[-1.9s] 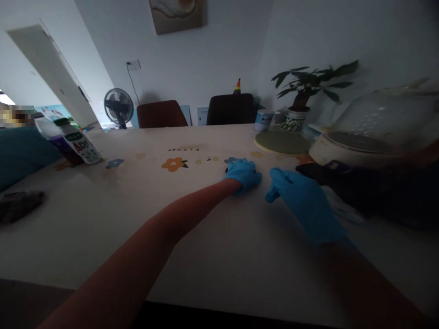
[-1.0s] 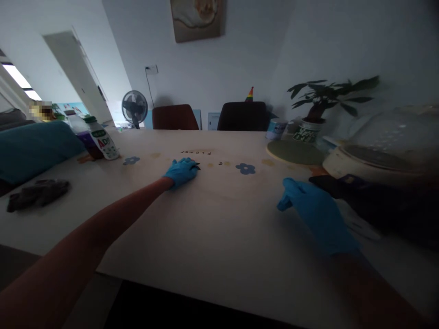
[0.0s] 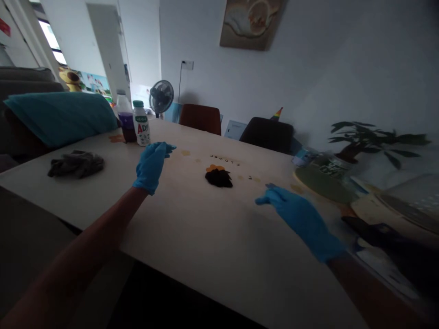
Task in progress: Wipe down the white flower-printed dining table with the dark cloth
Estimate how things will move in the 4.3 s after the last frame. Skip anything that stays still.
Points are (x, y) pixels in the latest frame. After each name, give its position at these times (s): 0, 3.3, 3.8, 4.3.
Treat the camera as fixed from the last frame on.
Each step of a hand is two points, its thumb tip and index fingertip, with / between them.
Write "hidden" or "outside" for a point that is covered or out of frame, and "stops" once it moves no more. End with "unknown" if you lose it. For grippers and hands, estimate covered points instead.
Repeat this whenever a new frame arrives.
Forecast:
small black cloth: (219, 178) (269, 182) (235, 173) (188, 161)
left hand: (163, 144)/(172, 148) (182, 174)/(181, 181) (183, 175)/(182, 182) (178, 167)/(180, 170)
right hand: (268, 192)/(259, 202) (264, 184)/(257, 178) (230, 178)/(224, 172) (177, 169)/(174, 162)

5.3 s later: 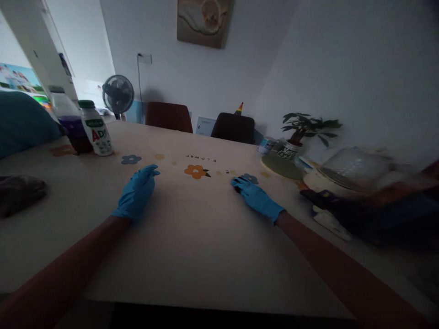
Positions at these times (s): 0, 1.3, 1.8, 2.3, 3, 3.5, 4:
small black cloth: (240, 186) (174, 185) (150, 170) (209, 167) (222, 177) (248, 197) (256, 185)
left hand: (149, 178)/(155, 168) (138, 166)/(141, 163) unknown
right hand: (240, 189)/(228, 182) (165, 198)/(158, 191) (140, 180)/(136, 176) (202, 168)/(197, 165) (216, 186)/(210, 177) (251, 201)/(238, 189) (249, 186)/(244, 178)

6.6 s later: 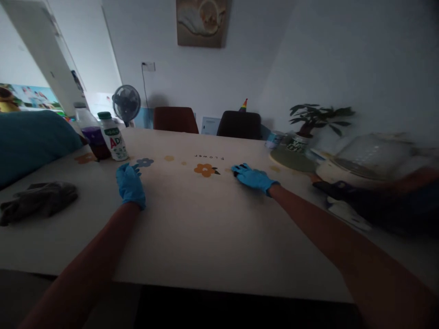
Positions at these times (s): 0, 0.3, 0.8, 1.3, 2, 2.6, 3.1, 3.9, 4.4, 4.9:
small black cloth: (239, 172) (254, 180) (198, 180) (145, 174) (212, 189) (272, 190) (227, 189) (200, 171) (248, 176) (232, 183)
left hand: (131, 166)/(130, 165) (134, 167)/(133, 164) (135, 167)/(136, 163) (119, 169)/(119, 165) (121, 169)/(121, 165) (126, 171)/(125, 164) (130, 168)/(128, 164) (133, 173)/(133, 166) (134, 173)/(133, 166) (137, 170)/(138, 165)
right hand: (236, 174)/(228, 170) (255, 188)/(242, 181) (196, 188)/(186, 181) (143, 177)/(137, 172) (210, 199)/(199, 189) (274, 191)/(263, 180) (222, 196)/(214, 187) (193, 177)/(189, 172) (241, 178)/(237, 172) (228, 190)/(222, 182)

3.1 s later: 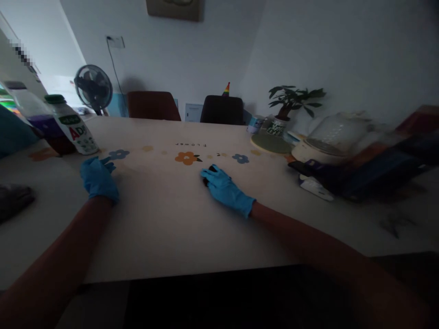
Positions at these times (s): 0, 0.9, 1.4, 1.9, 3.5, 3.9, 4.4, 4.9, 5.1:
small black cloth: (210, 175) (182, 159) (230, 160) (214, 169) hidden (253, 186) (208, 164) hidden hidden
left hand: (102, 161)/(98, 157) (106, 166)/(104, 159) (106, 167)/(104, 159) (110, 164)/(110, 157) (113, 163)/(110, 158) (114, 165)/(113, 159) (118, 164)/(117, 158) (104, 159)/(98, 154) (106, 160)/(100, 155)
right hand: (205, 182)/(197, 175) (175, 166)/(171, 161) (224, 164)/(220, 158) (211, 176)/(205, 169) unknown

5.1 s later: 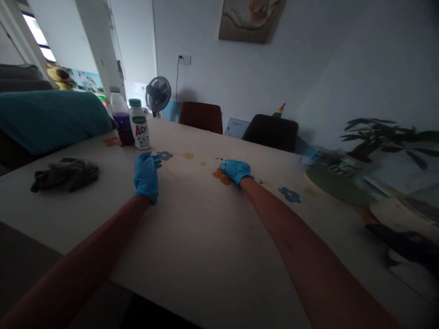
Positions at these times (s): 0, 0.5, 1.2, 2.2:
left hand: (153, 160)/(150, 154) (155, 161)/(153, 155) (160, 165)/(157, 157) (160, 168)/(158, 160)
right hand: (224, 165)/(224, 168) (218, 173)/(219, 175) (268, 191)/(266, 184) (255, 168)/(256, 172)

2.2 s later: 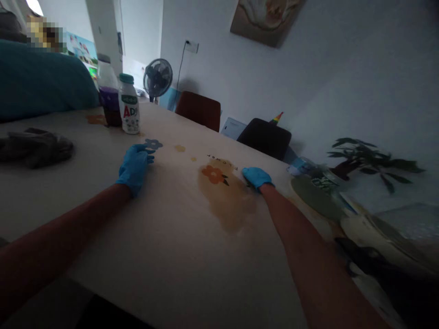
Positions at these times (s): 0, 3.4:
right hand: (245, 170)/(246, 174) (287, 220)/(280, 211)

